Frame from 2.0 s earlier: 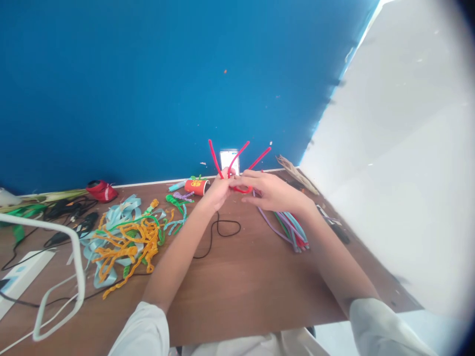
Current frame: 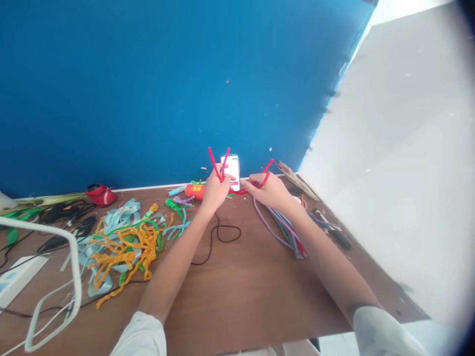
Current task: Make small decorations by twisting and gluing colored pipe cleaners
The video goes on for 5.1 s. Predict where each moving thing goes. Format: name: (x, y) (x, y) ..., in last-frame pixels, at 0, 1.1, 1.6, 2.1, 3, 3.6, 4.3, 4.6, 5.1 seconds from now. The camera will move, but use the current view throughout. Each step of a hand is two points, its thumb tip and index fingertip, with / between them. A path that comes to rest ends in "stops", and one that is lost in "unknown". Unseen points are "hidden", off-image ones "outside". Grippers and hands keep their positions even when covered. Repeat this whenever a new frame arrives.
bent red pipe cleaner bunch: (236, 188) (244, 188) (247, 187) (250, 186) (252, 182) (253, 179) (241, 169) (241, 168) (237, 167)
left hand: (230, 179)/(231, 169) (236, 184)/(242, 177) (261, 202)/(259, 185) (262, 195)/(253, 169) (269, 208)/(262, 176) (263, 197)/(259, 186) (254, 189)/(245, 174) (253, 183)/(239, 178) (250, 181)/(232, 175)
right hand: (243, 182)/(257, 192) (257, 187)/(250, 187) (247, 185)/(242, 177) (246, 177)/(243, 178) (247, 170)/(246, 181) (275, 156)/(272, 147) (267, 192)/(267, 191) stops

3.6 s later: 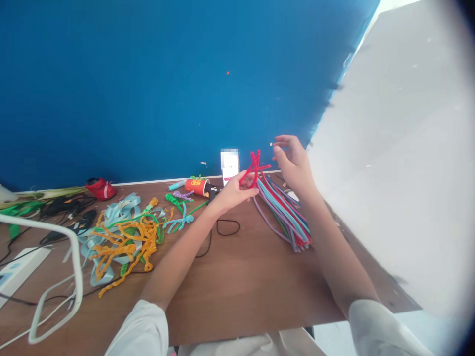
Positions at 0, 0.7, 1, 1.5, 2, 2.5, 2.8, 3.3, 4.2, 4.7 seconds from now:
bent red pipe cleaner bunch: (252, 173) (241, 163) (240, 162) (236, 161) (242, 165) (244, 174) (245, 173) (244, 170) (232, 167) (237, 171)
left hand: (262, 191)/(259, 180) (253, 183)/(245, 168) (252, 177)/(238, 172) (250, 175)/(232, 169) (250, 177)/(239, 174) (245, 178)/(246, 177) (241, 180)/(246, 179) (241, 177)/(244, 177) (239, 171)/(240, 165) (246, 180)/(245, 178)
right hand: (275, 150)/(272, 141) (267, 187)/(267, 186) (266, 185)/(266, 184) (267, 188)/(267, 185) (264, 191)/(264, 190) (266, 183)/(267, 186) (268, 185)/(266, 189) unknown

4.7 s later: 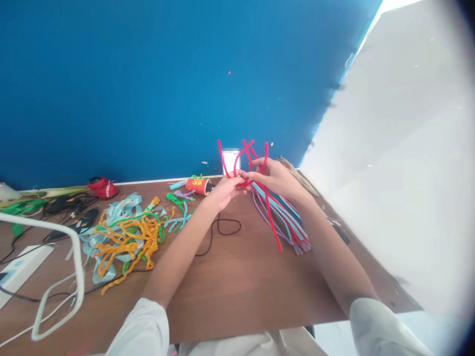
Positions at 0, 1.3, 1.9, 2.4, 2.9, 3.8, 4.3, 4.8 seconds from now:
bent red pipe cleaner bunch: (239, 170) (244, 178) (249, 173) (241, 166) (249, 169) stops
long red pipe cleaner: (268, 201) (277, 206) (266, 214) (282, 202) (267, 204) (269, 211) (269, 215) (261, 211)
left hand: (248, 180)/(247, 177) (251, 175)/(247, 171) (258, 192)/(249, 175) (250, 179)/(246, 180) (262, 187)/(257, 180) (253, 181)/(248, 171) (252, 174)/(246, 176) (254, 185)/(247, 180)
right hand: (248, 173)/(250, 167) (254, 169)/(261, 179) (247, 179)/(245, 179) (250, 166)/(252, 179) (242, 176)/(244, 177) unknown

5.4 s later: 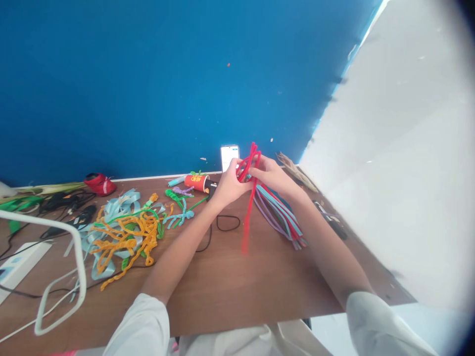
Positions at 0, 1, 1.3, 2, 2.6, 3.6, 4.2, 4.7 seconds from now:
long red pipe cleaner: (250, 203) (276, 181) (270, 182) (267, 187) (267, 189) (266, 189) (267, 195) (270, 220)
left hand: (257, 181)/(247, 168) (247, 167)/(244, 173) (247, 163)/(246, 173) (242, 157)/(241, 178) (230, 153)/(234, 166) (232, 153)/(240, 168) (238, 156)/(235, 176) (244, 162)/(246, 180)
right hand: (247, 171)/(242, 164) (269, 150)/(271, 138) (253, 157)/(251, 169) (246, 167)/(248, 177) (245, 169)/(246, 178) (244, 170)/(244, 176) (239, 174)/(244, 166) (246, 163)/(247, 165)

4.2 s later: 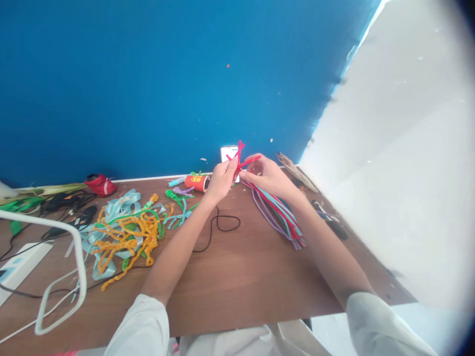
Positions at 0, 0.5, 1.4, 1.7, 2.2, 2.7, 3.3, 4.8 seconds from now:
bent red pipe cleaner bunch: (240, 162) (247, 166) (250, 166) (244, 162) (246, 165) (247, 165) (248, 168) (245, 160)
long red pipe cleaner: (267, 195) (270, 220) (251, 224) (250, 216) (258, 205) (257, 209) (259, 206) (269, 197)
left hand: (238, 157)/(234, 177) (243, 162)/(246, 180) (244, 166)/(243, 178) (240, 163)/(240, 174) (242, 164)/(238, 176) (245, 166)/(242, 178) (247, 167)/(243, 183) (239, 163)/(239, 171)
right hand: (239, 175)/(244, 167) (246, 163)/(246, 165) (248, 162)/(250, 164) (238, 179)/(239, 177) (239, 180)/(240, 178) (238, 180)/(236, 168) (244, 176)/(241, 175) (242, 163)/(246, 156)

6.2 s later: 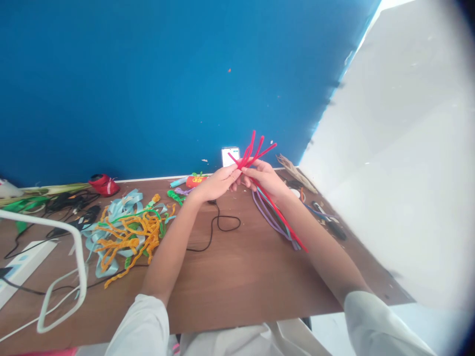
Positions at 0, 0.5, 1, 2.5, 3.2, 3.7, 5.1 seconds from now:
bent red pipe cleaner bunch: (246, 161) (246, 162) (249, 162) (246, 162) (227, 165) (232, 175) (237, 185)
long red pipe cleaner: (269, 200) (268, 201) (268, 195) (278, 197) (285, 174) (257, 178) (269, 171)
left hand: (243, 172)/(247, 180) (242, 169)/(239, 180) (241, 167)/(235, 178) (241, 167)/(242, 169) (218, 158)/(222, 157) (231, 165)/(233, 171) (246, 161)/(254, 176)
right hand: (241, 169)/(237, 164) (241, 167)/(241, 168) (243, 165)/(244, 161) (245, 165)/(241, 168) (261, 156)/(257, 161) (239, 173)/(231, 176) (248, 166)/(237, 164)

